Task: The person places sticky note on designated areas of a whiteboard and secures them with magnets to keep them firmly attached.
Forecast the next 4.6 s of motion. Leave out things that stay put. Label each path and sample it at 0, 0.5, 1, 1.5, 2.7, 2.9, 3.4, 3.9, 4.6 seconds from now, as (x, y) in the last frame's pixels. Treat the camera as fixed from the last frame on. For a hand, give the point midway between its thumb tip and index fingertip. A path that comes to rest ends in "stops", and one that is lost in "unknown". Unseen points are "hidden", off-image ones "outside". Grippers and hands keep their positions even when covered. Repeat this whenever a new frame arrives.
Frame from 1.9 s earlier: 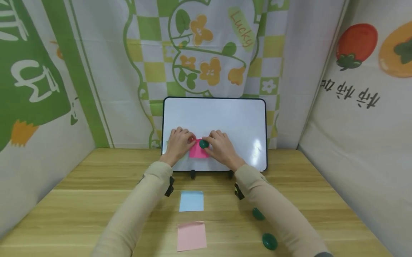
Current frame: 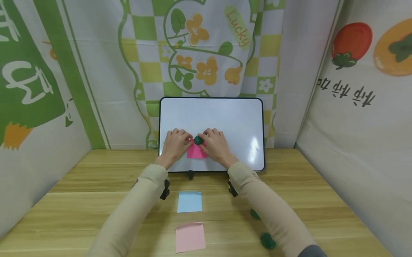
left hand: (188, 140) (187, 142) (185, 148) (184, 156) (183, 186) (184, 192) (181, 212) (178, 227) (175, 226)
right hand: (194, 140) (198, 144) (203, 150) (210, 156) (228, 178) (229, 182) (235, 191) (237, 198) (241, 206)

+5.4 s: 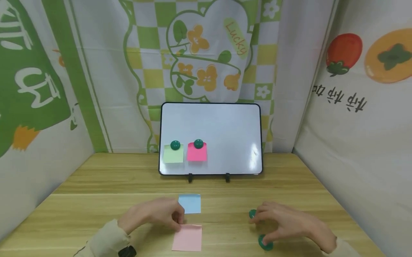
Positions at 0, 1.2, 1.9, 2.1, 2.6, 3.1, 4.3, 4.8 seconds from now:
pale pink sticky note: (187, 238) (187, 237) (188, 238) (188, 238) (184, 242) (196, 230) (217, 184) (220, 170)
left hand: (174, 225) (175, 225) (175, 225) (175, 226) (176, 225) (184, 217) (205, 176) (208, 162)
right hand: (249, 229) (255, 240) (256, 241) (257, 241) (257, 240) (256, 235) stops

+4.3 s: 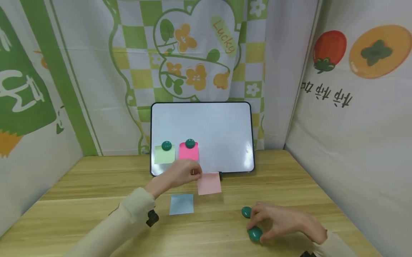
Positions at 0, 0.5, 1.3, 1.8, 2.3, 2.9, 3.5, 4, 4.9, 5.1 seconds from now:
pale pink sticky note: (209, 183) (212, 169) (211, 151) stops
round green magnet: (255, 233) (255, 234) (256, 231) (255, 230) (251, 218) (241, 204) (231, 178) (225, 160) (216, 145) (215, 145)
left hand: (196, 175) (199, 161) (200, 145) stops
right hand: (246, 232) (246, 232) (247, 229) (247, 229) (243, 217) (233, 202) (224, 179) (217, 161) (210, 146) (208, 146)

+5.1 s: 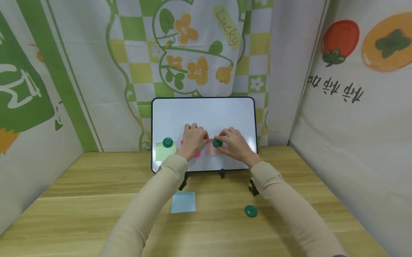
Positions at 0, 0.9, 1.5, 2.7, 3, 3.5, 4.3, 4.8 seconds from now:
left hand: (202, 139) (203, 138) (203, 137) (196, 149) (193, 155) (185, 166) (180, 182) (180, 190)
right hand: (210, 143) (208, 140) (207, 140) (213, 151) (214, 155) (220, 166) (225, 180) (228, 186)

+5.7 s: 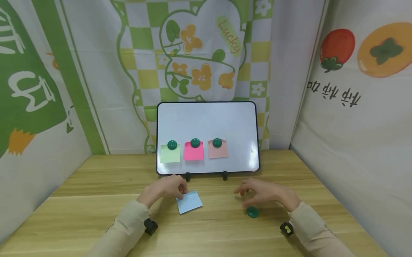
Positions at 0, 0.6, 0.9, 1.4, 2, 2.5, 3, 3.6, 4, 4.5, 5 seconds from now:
light blue sticky note: (189, 202) (189, 202) (189, 202) (189, 202) (189, 203) (199, 198) (216, 179) (228, 161) (237, 152) (240, 149) (241, 150)
round green magnet: (252, 212) (252, 212) (252, 212) (249, 208) (248, 207) (247, 205) (246, 201) (246, 196) stops
left hand: (179, 195) (179, 195) (178, 195) (178, 195) (179, 194) (190, 187) (206, 169) (220, 153) (226, 144) (229, 140) (231, 139)
right hand: (232, 198) (240, 205) (242, 209) (241, 208) (239, 206) (238, 204) (237, 199) (238, 195) stops

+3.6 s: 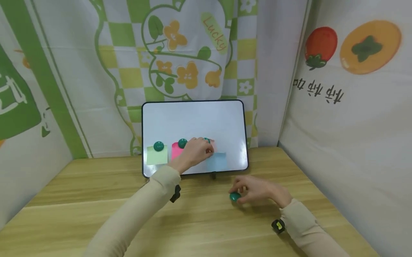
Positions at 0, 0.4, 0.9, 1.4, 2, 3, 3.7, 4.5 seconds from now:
light blue sticky note: (216, 161) (225, 152) (228, 148) (229, 149) (229, 147) (229, 148) (228, 147) (226, 148)
round green magnet: (235, 196) (236, 196) (236, 197) (236, 196) (236, 195) (234, 179) (232, 156) (230, 143)
left hand: (208, 153) (214, 144) (218, 140) (219, 138) (219, 138) (216, 138) stops
right hand: (227, 196) (227, 196) (227, 196) (228, 195) (228, 194) (226, 178) (225, 156) (223, 143)

